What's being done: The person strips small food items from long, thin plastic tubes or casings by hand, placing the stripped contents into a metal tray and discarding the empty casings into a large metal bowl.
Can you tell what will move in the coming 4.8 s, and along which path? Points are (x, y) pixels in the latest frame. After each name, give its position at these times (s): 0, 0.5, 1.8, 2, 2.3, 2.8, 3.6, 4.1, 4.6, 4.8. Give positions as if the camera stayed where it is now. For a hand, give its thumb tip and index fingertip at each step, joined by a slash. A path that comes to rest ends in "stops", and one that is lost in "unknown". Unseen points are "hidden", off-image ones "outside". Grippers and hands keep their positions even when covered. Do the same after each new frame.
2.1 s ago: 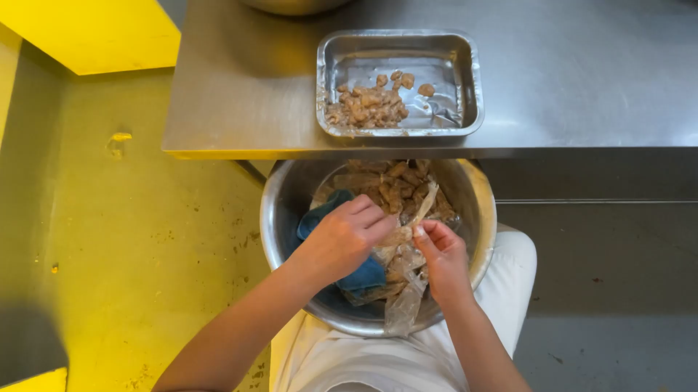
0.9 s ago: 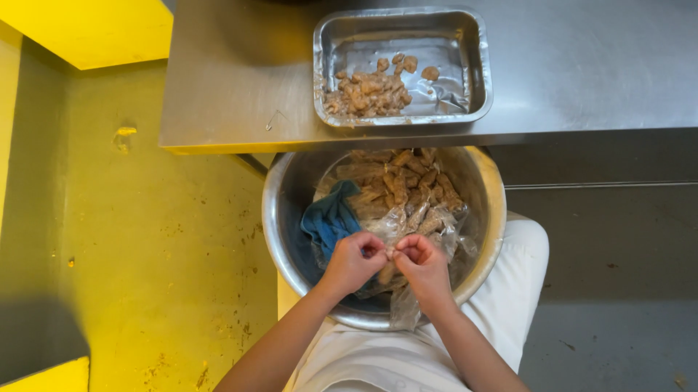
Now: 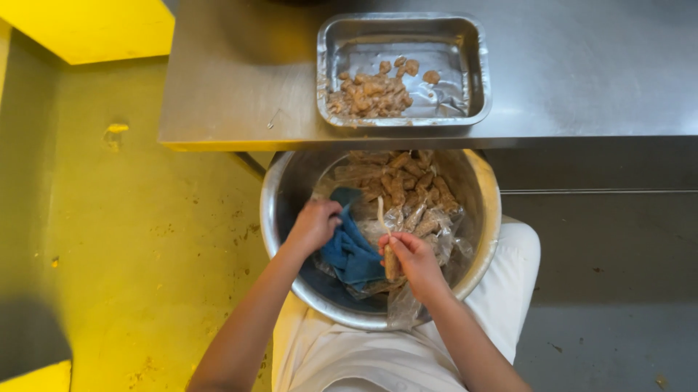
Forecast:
blue cloth: (349, 246) (347, 251) (373, 249) stops
small sausage in clear casing: (390, 259) (365, 263) hidden hidden hidden hidden hidden hidden hidden hidden
small sausage in clear casing: hidden hidden (392, 255) (401, 248) (394, 234) (490, 228) (389, 250) (380, 257) (391, 227) (394, 230)
left hand: (339, 220)/(341, 214) (330, 239)/(327, 239) (366, 172)/(376, 184) (352, 185)/(351, 158) (388, 236)/(384, 236) (360, 113)/(352, 112) (381, 220)/(388, 233) (278, 146)/(286, 115) (375, 212)/(390, 211) (377, 205)/(394, 199)
right hand: (391, 239)/(382, 241) (361, 264)/(356, 270) (398, 233)/(386, 238) (400, 224)/(390, 233) (391, 240)/(391, 245) (496, 232)/(479, 241) (402, 224)/(395, 227) (401, 243)/(395, 244) (414, 220)/(412, 220) (415, 225)/(415, 223)

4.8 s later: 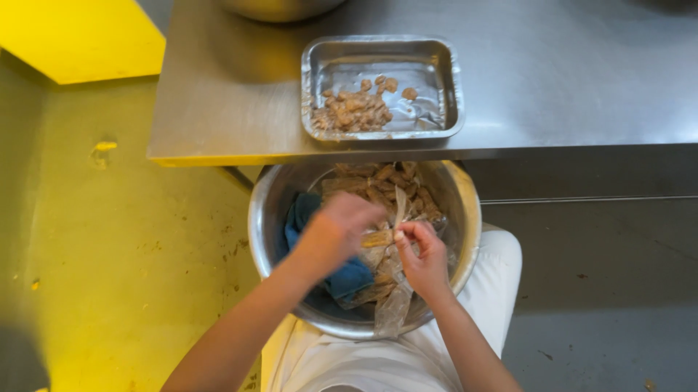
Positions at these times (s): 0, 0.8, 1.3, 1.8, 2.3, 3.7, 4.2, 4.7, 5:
blue cloth: (342, 277) (342, 277) (342, 277) (342, 277) (358, 256) (307, 225) stops
small sausage in clear casing: (377, 238) (380, 253) (371, 275) (365, 294) (370, 265) hidden hidden hidden hidden
small sausage in clear casing: hidden hidden hidden hidden hidden (404, 216) (403, 266) (398, 262) (377, 243)
left hand: (359, 214)/(374, 208) (379, 250)/(384, 250) (367, 277)/(371, 271) (351, 263)/(352, 264) (366, 268)/(365, 258) (407, 206)/(402, 167) (370, 183)/(379, 196) (366, 224)/(389, 207) (381, 230)/(392, 241)
right hand: (397, 234)/(397, 231) (385, 252)/(383, 251) (371, 276)/(372, 273) (363, 278)/(354, 283) (369, 271)/(365, 275) (411, 199)/(399, 199) (397, 232)/(388, 235) (397, 244)/(389, 252) (385, 251)/(375, 242)

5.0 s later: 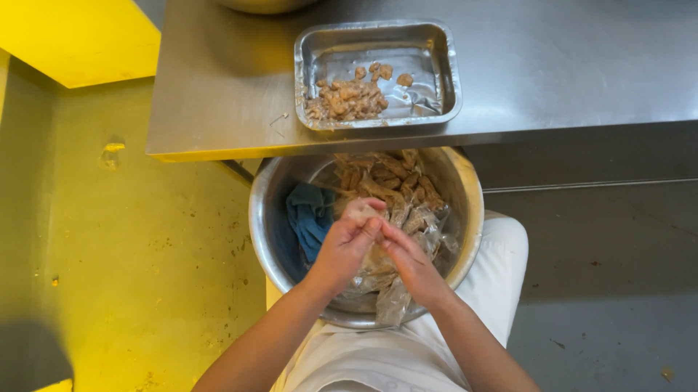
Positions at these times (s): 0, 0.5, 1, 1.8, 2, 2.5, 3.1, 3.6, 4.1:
small sausage in clear casing: (376, 231) (385, 243) (432, 234) (378, 251) (345, 263) (374, 224) (386, 233) (378, 258) (372, 257)
left hand: (379, 218)/(391, 229) (376, 236)/(394, 222) (387, 212)/(386, 197) (358, 220)/(366, 236) (340, 186)/(339, 179) (332, 184)/(342, 179) (276, 117)/(278, 108) (379, 259)/(376, 255) (369, 263)/(370, 252)
right hand: (385, 239)/(375, 231) (387, 241)/(376, 249) (435, 242)/(430, 251) (383, 224)/(380, 224) (360, 247)/(356, 246) (398, 215)/(396, 211) (406, 228)/(404, 224) (384, 252)/(382, 244) (371, 257)/(372, 249)

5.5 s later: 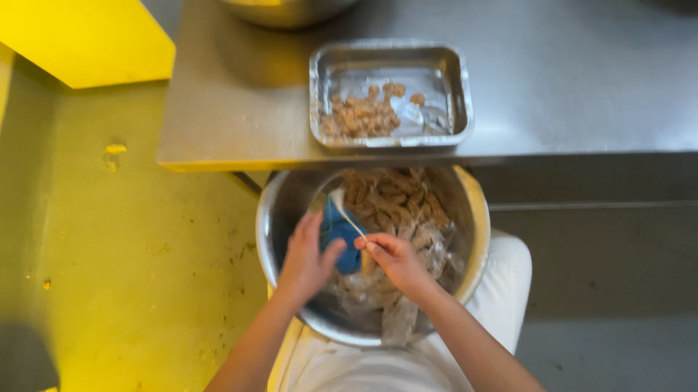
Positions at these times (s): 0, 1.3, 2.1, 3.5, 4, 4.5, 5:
small sausage in clear casing: hidden (389, 276) (397, 252) (403, 232) (404, 234) (400, 239) (389, 246)
left hand: (342, 243)/(320, 214) (381, 211)/(389, 225) (372, 213)/(375, 210) (307, 165)/(309, 160) (401, 239)/(410, 235) (352, 195)/(351, 174) (384, 234)/(386, 236)
right hand: (370, 244)/(359, 247) (390, 250)/(379, 249) (399, 249)/(390, 253) (406, 234)/(404, 231) (414, 219)/(411, 214) (397, 234)/(395, 237) (392, 249)/(391, 243)

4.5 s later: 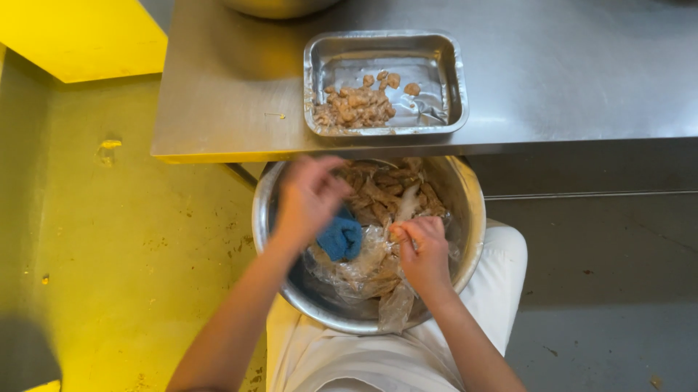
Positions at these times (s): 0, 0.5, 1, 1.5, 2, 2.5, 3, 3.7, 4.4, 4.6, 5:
blue cloth: (340, 236) (340, 236) (340, 236) (340, 236) (350, 229) (343, 238) (326, 230) stops
small sausage in clear casing: (397, 233) (386, 239) (379, 270) (379, 270) (391, 268) (365, 256) (306, 46) hidden hidden hidden hidden
small sausage in clear casing: hidden hidden hidden hidden hidden hidden hidden (382, 271) (388, 245) (407, 251) (453, 234)
left hand: (349, 189)/(348, 168) (381, 227)/(383, 230) (386, 270)/(384, 268) (378, 272)/(378, 267) (356, 247)/(355, 240) (334, 232)/(330, 227) (302, 135)/(286, 80) (345, 185)/(357, 201) (387, 254)/(382, 248) (396, 253)/(390, 241) (364, 145)/(377, 109)
right hand: (394, 228)/(392, 231) (389, 242)/(388, 237) (391, 261)/(389, 252) (389, 272)/(383, 265) (390, 256)/(381, 256) (364, 257)/(359, 263) (392, 210)/(395, 206) (380, 245)/(368, 252) (388, 252)/(389, 258) (410, 249)/(405, 258) (454, 232)/(445, 238)

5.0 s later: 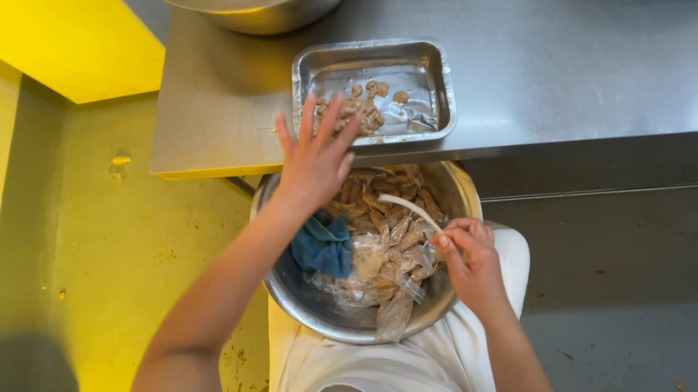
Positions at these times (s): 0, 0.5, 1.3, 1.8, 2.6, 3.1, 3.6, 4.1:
small sausage in clear casing: (442, 238) (371, 232) (377, 225) (382, 234) (378, 236) (372, 240) (380, 254) (373, 283)
left hand: (349, 154)/(359, 118) (370, 239)/(370, 247) (259, 168)/(266, 163) (259, 169)/(261, 158) (361, 236)/(357, 234) (285, 145)/(286, 143) (376, 259)/(379, 253) (367, 283)/(370, 277)
right hand: (443, 236)/(434, 243) (387, 222)/(385, 220) (402, 220)/(398, 217) (407, 225)/(404, 222) (393, 228)/(391, 227) (390, 232)/(389, 231) (384, 253)/(382, 250) (374, 281)/(379, 272)

